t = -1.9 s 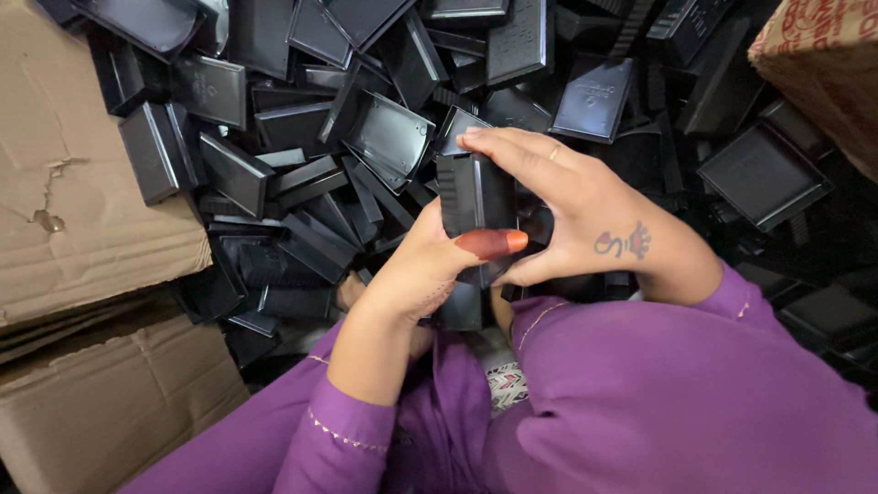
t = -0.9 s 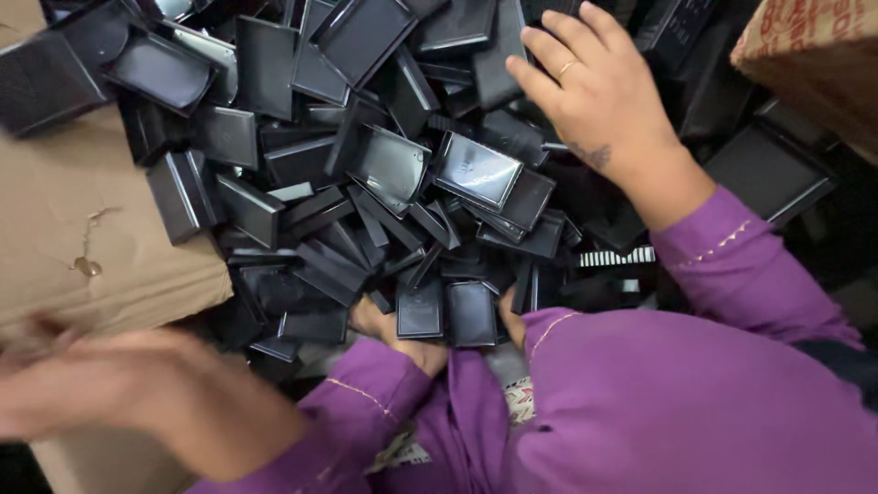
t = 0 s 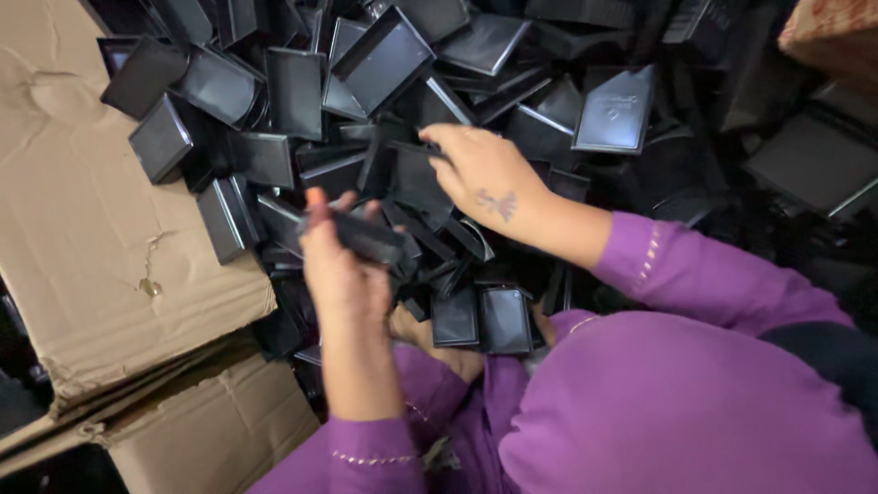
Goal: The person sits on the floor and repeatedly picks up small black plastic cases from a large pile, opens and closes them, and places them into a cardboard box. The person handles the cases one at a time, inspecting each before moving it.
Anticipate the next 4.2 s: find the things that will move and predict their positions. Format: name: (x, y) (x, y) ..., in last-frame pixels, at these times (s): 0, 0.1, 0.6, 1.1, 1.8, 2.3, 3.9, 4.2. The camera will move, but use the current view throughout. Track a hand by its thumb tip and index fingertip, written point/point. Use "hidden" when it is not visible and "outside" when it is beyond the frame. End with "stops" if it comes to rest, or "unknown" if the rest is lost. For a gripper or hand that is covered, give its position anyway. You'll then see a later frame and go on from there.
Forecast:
ribbed black case base: (359, 236) (414, 240) (463, 227) (460, 234) (440, 231) (458, 243) hidden hidden
black plastic case lid: (418, 176) (390, 182) (478, 217) (477, 229) (460, 222) (484, 230) hidden hidden
left hand: (310, 204)/(329, 198) (346, 197)/(376, 186) (425, 184)/(448, 167) (435, 202)/(431, 164) (519, 287)/(409, 174) (535, 276)/(441, 193) unknown
right hand: (430, 175)/(424, 136) (417, 220)/(412, 164) (479, 288)/(457, 171) (490, 292)/(432, 176) (493, 290)/(456, 178) (506, 298)/(472, 191) (502, 184)/(506, 126) (440, 209)/(455, 176)

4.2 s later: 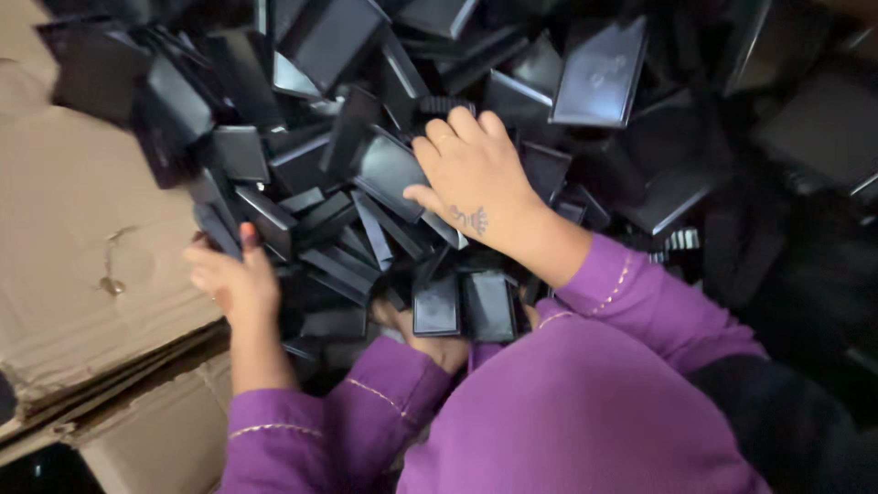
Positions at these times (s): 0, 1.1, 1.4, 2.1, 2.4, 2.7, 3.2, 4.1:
black plastic case lid: (219, 231) (335, 188) (407, 217) (416, 249) (414, 257) (420, 261) (443, 255) (300, 296)
ribbed black plastic case: hidden hidden (469, 177) (463, 221) (464, 225) (471, 229) (499, 209) (381, 177)
left hand: (251, 215)/(194, 226) (317, 195)/(333, 168) (476, 243)/(416, 163) (475, 276)/(428, 185) (471, 283)/(427, 186) (478, 274)/(425, 192) (490, 271)/(435, 191) (410, 341)/(210, 220)
right hand: (412, 193)/(426, 156) (464, 211)/(466, 154) (472, 227)/(487, 109) (494, 278)/(492, 157) (505, 281)/(497, 156) (510, 276)/(482, 161) (521, 270)/(504, 154) (485, 266)/(387, 104)

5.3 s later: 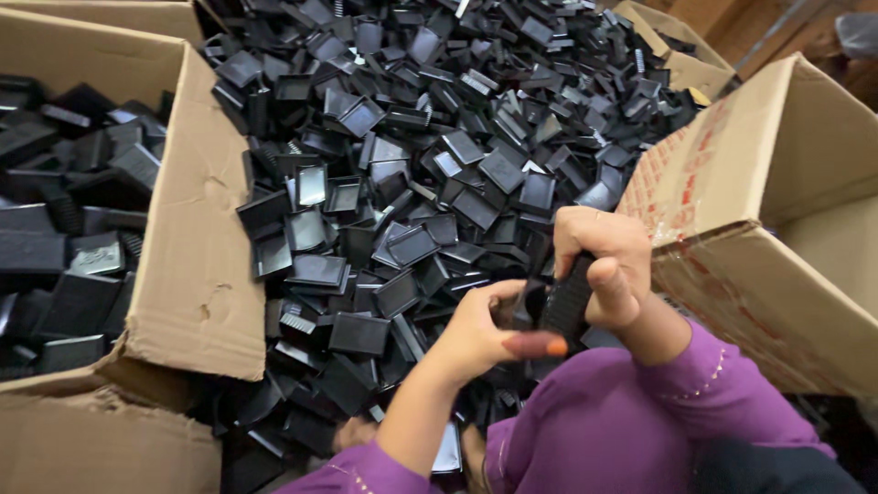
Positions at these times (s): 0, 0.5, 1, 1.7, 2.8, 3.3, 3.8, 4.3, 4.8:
black plastic case lid: (528, 309) (541, 329) (552, 347) (253, 295) (286, 301) (276, 301) (347, 275) (405, 287) (421, 281)
embossed black case base: hidden hidden hidden hidden hidden hidden (368, 266) (438, 270) (444, 277)
left hand: (551, 349)/(553, 307) (549, 354)/(561, 313) (573, 326)/(584, 311) (173, 305)/(224, 277) (229, 297)/(261, 284) (217, 303)/(249, 285) (313, 240)/(360, 236) (369, 236)/(423, 234) (382, 238)/(434, 240)
right hand: (604, 268)/(566, 272) (560, 203)/(529, 244) (560, 229)/(572, 250) (507, 321)/(493, 285) (261, 155)/(252, 151) (262, 296)/(253, 259) (369, 242)/(349, 224) (451, 335)/(417, 223) (449, 338)/(426, 230)

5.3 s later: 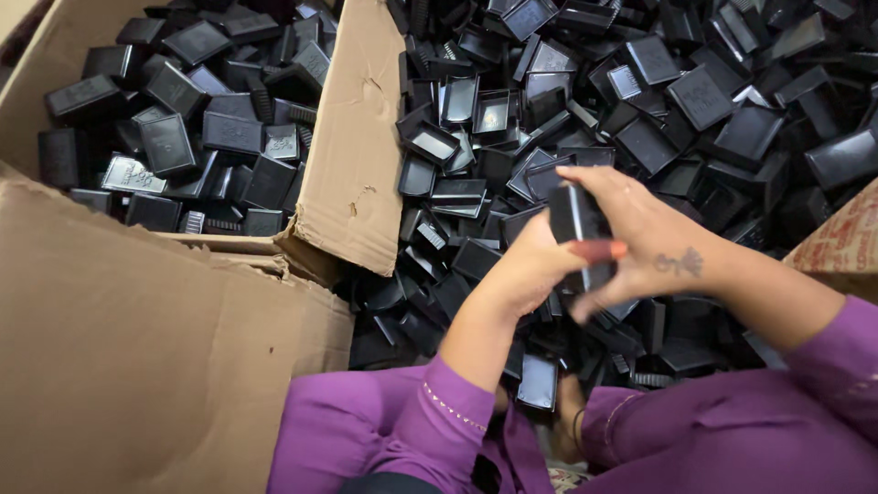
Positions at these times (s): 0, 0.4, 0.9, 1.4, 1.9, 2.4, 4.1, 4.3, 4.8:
black plastic case lid: (565, 233) (642, 252) (664, 245) (671, 281) (700, 264) (602, 182) hidden hidden hidden
embossed black case base: (586, 233) (660, 243) (692, 233) (687, 270) (717, 256) (613, 180) hidden hidden hidden
left hand: (595, 239)/(603, 212) (660, 283)/(630, 253) (654, 262)/(623, 233) (664, 298)/(650, 211) (689, 313)/(677, 231) (611, 217)/(566, 179) (330, 88)/(255, 76) (338, 66)/(303, 74) (336, 69)/(305, 64)
right hand: (581, 303)/(564, 174) (644, 222)/(667, 212) (658, 229)/(659, 213) (680, 260)/(666, 227) (692, 241)/(695, 215) (744, 184)/(669, 177) (656, 302)/(657, 309) (686, 287)/(680, 291) (627, 316)/(645, 270)

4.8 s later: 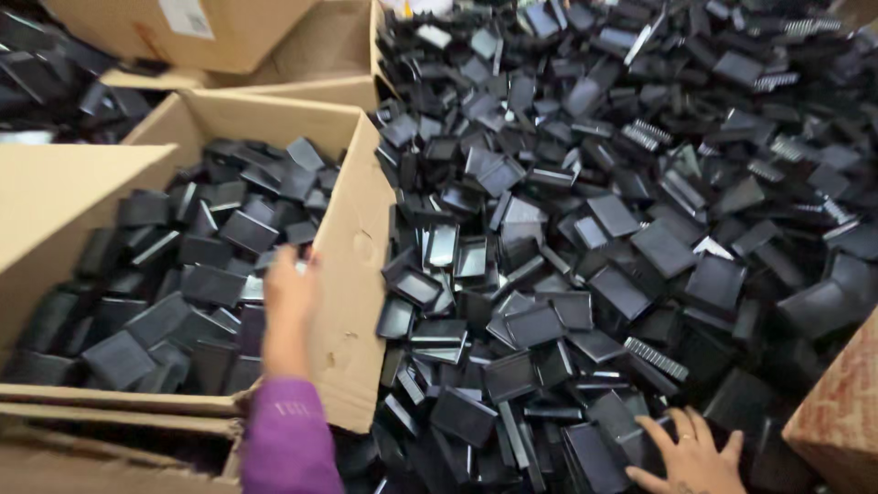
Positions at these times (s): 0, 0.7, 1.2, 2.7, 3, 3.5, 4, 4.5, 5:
black plastic case lid: hidden hidden (494, 429) (504, 439) (506, 441) (534, 445) (507, 412) (526, 427) hidden
ribbed black case base: (654, 361) (654, 361) (654, 361) (654, 361) (644, 356) (563, 396) (560, 378) (555, 427) hidden
left hand: (324, 231)/(298, 224) (470, 393)/(418, 374) (459, 389)/(460, 401) (496, 392)/(504, 389) (492, 399)/(504, 404) (543, 415)/(542, 412) (537, 410)/(514, 392) (555, 448)/(543, 405) (396, 366)/(386, 360)
right hand: (634, 476)/(646, 417) (628, 465)/(676, 415) (676, 455)/(646, 355) outside/(566, 434) (645, 415)/(613, 359) (572, 445)/(576, 386) (570, 424)/(569, 347) outside/(534, 371) (587, 488)/(571, 426)

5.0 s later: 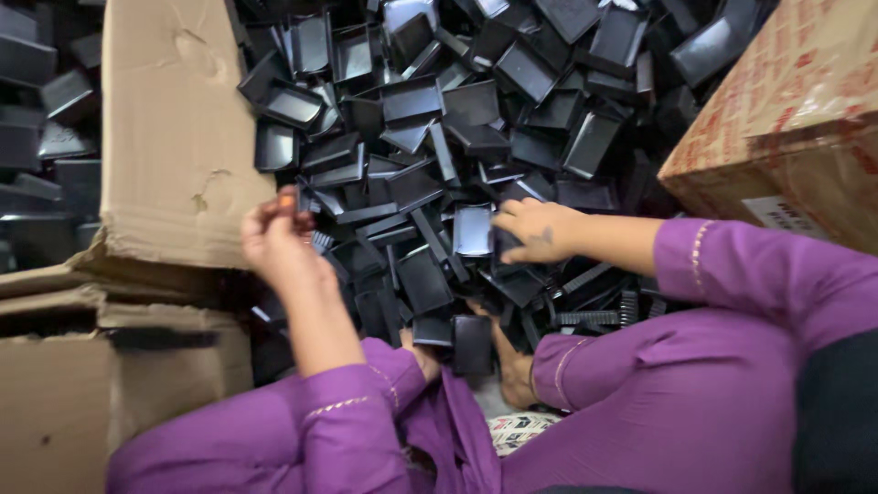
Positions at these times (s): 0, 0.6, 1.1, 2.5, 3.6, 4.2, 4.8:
ribbed black plastic case: hidden hidden hidden (385, 257) hidden (488, 446) (486, 455)
left hand: (285, 192)/(269, 187) (368, 231)/(292, 233) (408, 240)/(349, 208) (426, 272)/(367, 230) (505, 460)/(483, 448) (514, 435)/(501, 428) (508, 436)/(490, 422)
right hand: (502, 265)/(485, 219) (513, 236)/(488, 211) unknown

